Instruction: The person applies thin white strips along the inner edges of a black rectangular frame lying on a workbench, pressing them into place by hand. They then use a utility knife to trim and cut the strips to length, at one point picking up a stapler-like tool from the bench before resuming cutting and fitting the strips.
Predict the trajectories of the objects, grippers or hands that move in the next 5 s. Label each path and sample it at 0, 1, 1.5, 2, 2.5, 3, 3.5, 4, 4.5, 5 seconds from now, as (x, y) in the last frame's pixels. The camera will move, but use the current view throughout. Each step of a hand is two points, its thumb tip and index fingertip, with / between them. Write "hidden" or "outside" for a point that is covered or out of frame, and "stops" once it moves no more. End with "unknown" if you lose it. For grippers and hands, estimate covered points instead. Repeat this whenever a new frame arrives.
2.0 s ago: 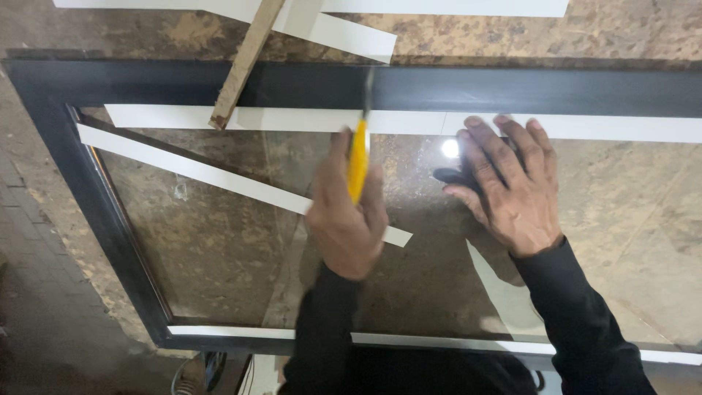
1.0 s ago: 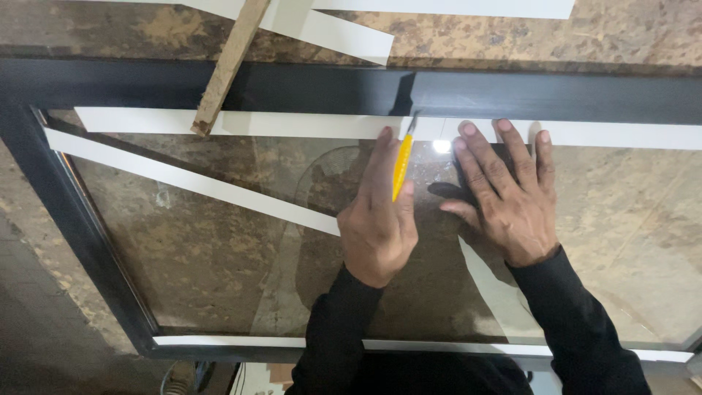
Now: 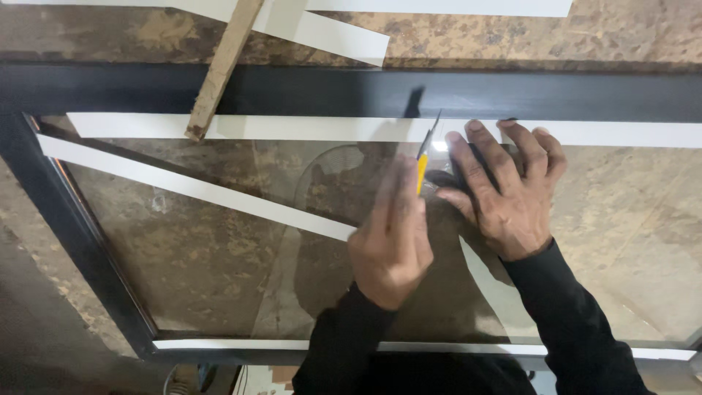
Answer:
yellow utility knife: (421, 171) (424, 184) (426, 181) (426, 181) (428, 178) (430, 177) (429, 177) (427, 185) stops
long white strip: (592, 134) (581, 135) stops
left hand: (416, 197)/(404, 159) (432, 212)/(416, 172) (432, 208)/(416, 170) (432, 210)/(415, 169) (432, 218)/(416, 165) (434, 222)/(418, 167) (431, 230)/(417, 170) (431, 245)/(414, 180) (436, 236)/(419, 178) (433, 243)/(417, 183)
right hand: (434, 189)/(454, 137) (437, 183)/(445, 140) (437, 181)/(442, 141) (437, 179)/(440, 138) stops

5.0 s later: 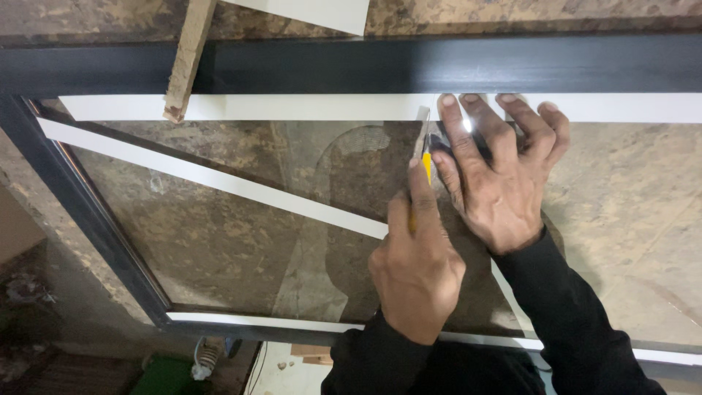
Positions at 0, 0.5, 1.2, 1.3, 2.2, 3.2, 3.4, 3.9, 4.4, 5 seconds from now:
yellow utility knife: (427, 169) (426, 170) (408, 193) (414, 174) (421, 162) (422, 160) (422, 160) (423, 158) stops
left hand: (432, 230)/(411, 165) (431, 233)/(410, 168) (422, 222)/(398, 172) (422, 207)/(399, 159) (429, 195)/(407, 149) (429, 193)/(408, 147) (429, 194)/(409, 148) (430, 196)/(408, 147) (427, 211)/(410, 146) (426, 213)/(411, 149)

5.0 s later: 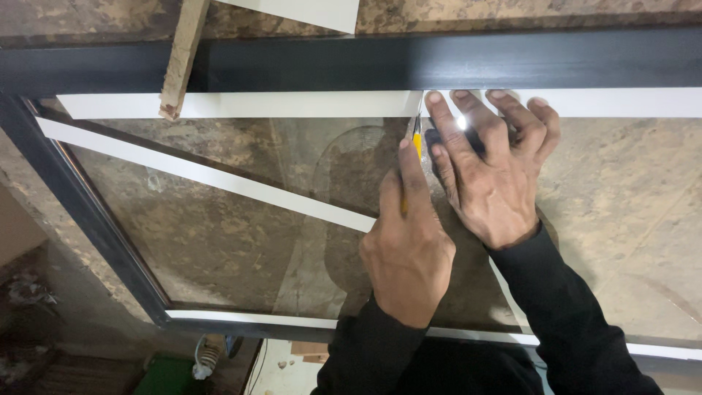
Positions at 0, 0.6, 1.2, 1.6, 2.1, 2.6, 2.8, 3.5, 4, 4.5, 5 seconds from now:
yellow utility knife: (417, 149) (414, 158) (416, 165) (416, 175) (413, 154) (415, 154) (415, 154) (418, 153) (413, 162) (414, 155) (417, 152)
left hand: (419, 207)/(403, 144) (418, 211)/(401, 149) (419, 226)/(400, 159) (421, 229)/(398, 168) (418, 192)/(399, 144) (420, 188)/(402, 142) (418, 190)/(401, 142) (422, 213)/(401, 146) (413, 202)/(396, 150) (416, 191)/(400, 144) (419, 200)/(401, 144)

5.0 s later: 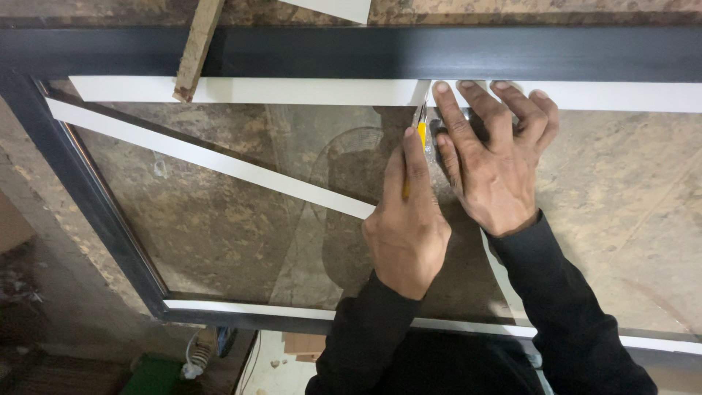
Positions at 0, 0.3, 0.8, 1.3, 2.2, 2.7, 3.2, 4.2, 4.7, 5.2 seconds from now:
yellow utility knife: (421, 139) (421, 139) (423, 137) (419, 154) (420, 141) (420, 142) (420, 140) (419, 141) (422, 140) (418, 161)
left hand: (421, 187)/(407, 130) (423, 184)/(407, 131) (424, 191)/(407, 129) (424, 219)/(405, 149) (420, 181)/(407, 129) (422, 179)/(408, 129) (424, 176)/(406, 129) (423, 174)/(408, 129) (424, 197)/(405, 131) (422, 216)/(403, 152)

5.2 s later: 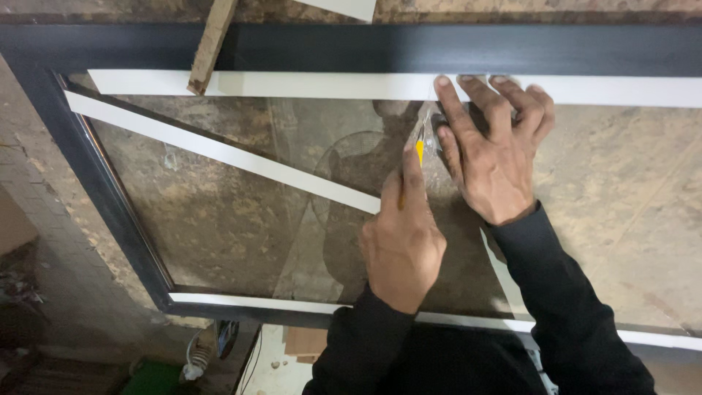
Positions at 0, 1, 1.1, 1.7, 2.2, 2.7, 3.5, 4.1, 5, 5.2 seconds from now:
yellow utility knife: (419, 154) (335, 157) (311, 179) (265, 265) (254, 272) (329, 218) (485, 100) (487, 107) (213, 65) outside
long white strip: (598, 91) (684, 64) (684, 64) (684, 64) (684, 64) outside (679, 57) (686, 59) (697, 64) outside
white strip with slanted end: (261, 84) (246, 105) (246, 105) (261, 128) outside outside stops
left hand: (423, 207)/(405, 144) (349, 162)/(324, 121) (330, 184)/(302, 147) (282, 270)/(258, 232) (270, 275)/(244, 239) (347, 214)/(316, 183) (461, 115)/(472, 54) (469, 118)/(472, 55) (230, 82)/(191, 39) outside
right hand: (442, 129)/(444, 90) (428, 120)/(432, 79) (411, 127)/(414, 87) (422, 126)/(419, 111) outside (490, 91)/(511, 48) outside outside outside (496, 109)/(521, 45)

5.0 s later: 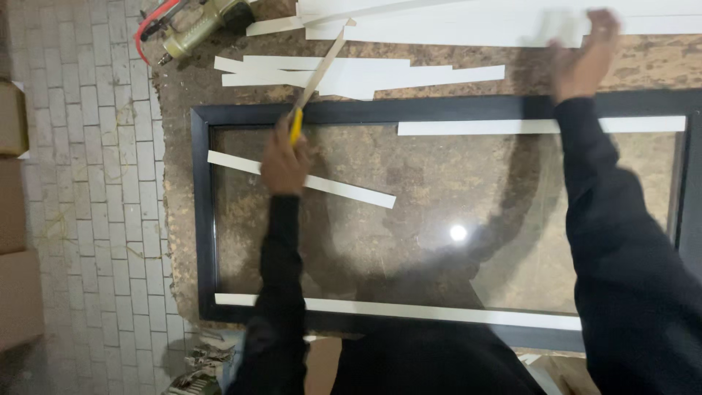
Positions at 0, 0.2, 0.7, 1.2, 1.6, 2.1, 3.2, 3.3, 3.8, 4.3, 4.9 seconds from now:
yellow utility knife: (295, 126) (267, 75) (239, 83) stops
long white strip: (540, 126) (539, 126) (549, 193) (551, 204) (553, 205) (551, 207) (546, 149) (543, 149) (538, 148) (538, 148) (539, 129)
short white strip: (305, 181) (305, 181) (305, 181) (305, 181) (305, 181) (305, 181) (301, 173) (302, 173) (307, 198) (307, 210) (286, 163)
left hand: (300, 137)/(286, 118) (278, 95)/(261, 67) (389, 152)/(355, 124) (428, 155)/(393, 130) (531, 204)/(533, 159) (395, 100)/(383, 74) (351, 193)/(341, 169) (353, 191)/(342, 170) (356, 198)/(351, 191) (348, 208)/(351, 203) (341, 178)/(320, 153)
right hand: (547, 46)/(572, 20) (443, 152)/(448, 119) (471, 236)/(458, 217) (476, 261)/(461, 240) (470, 264)/(466, 248) (467, 261)/(457, 240) (467, 159)/(454, 143) (462, 159)/(452, 139) (401, 201)/(410, 190) (440, 227)/(440, 217) (520, 146)/(556, 119)

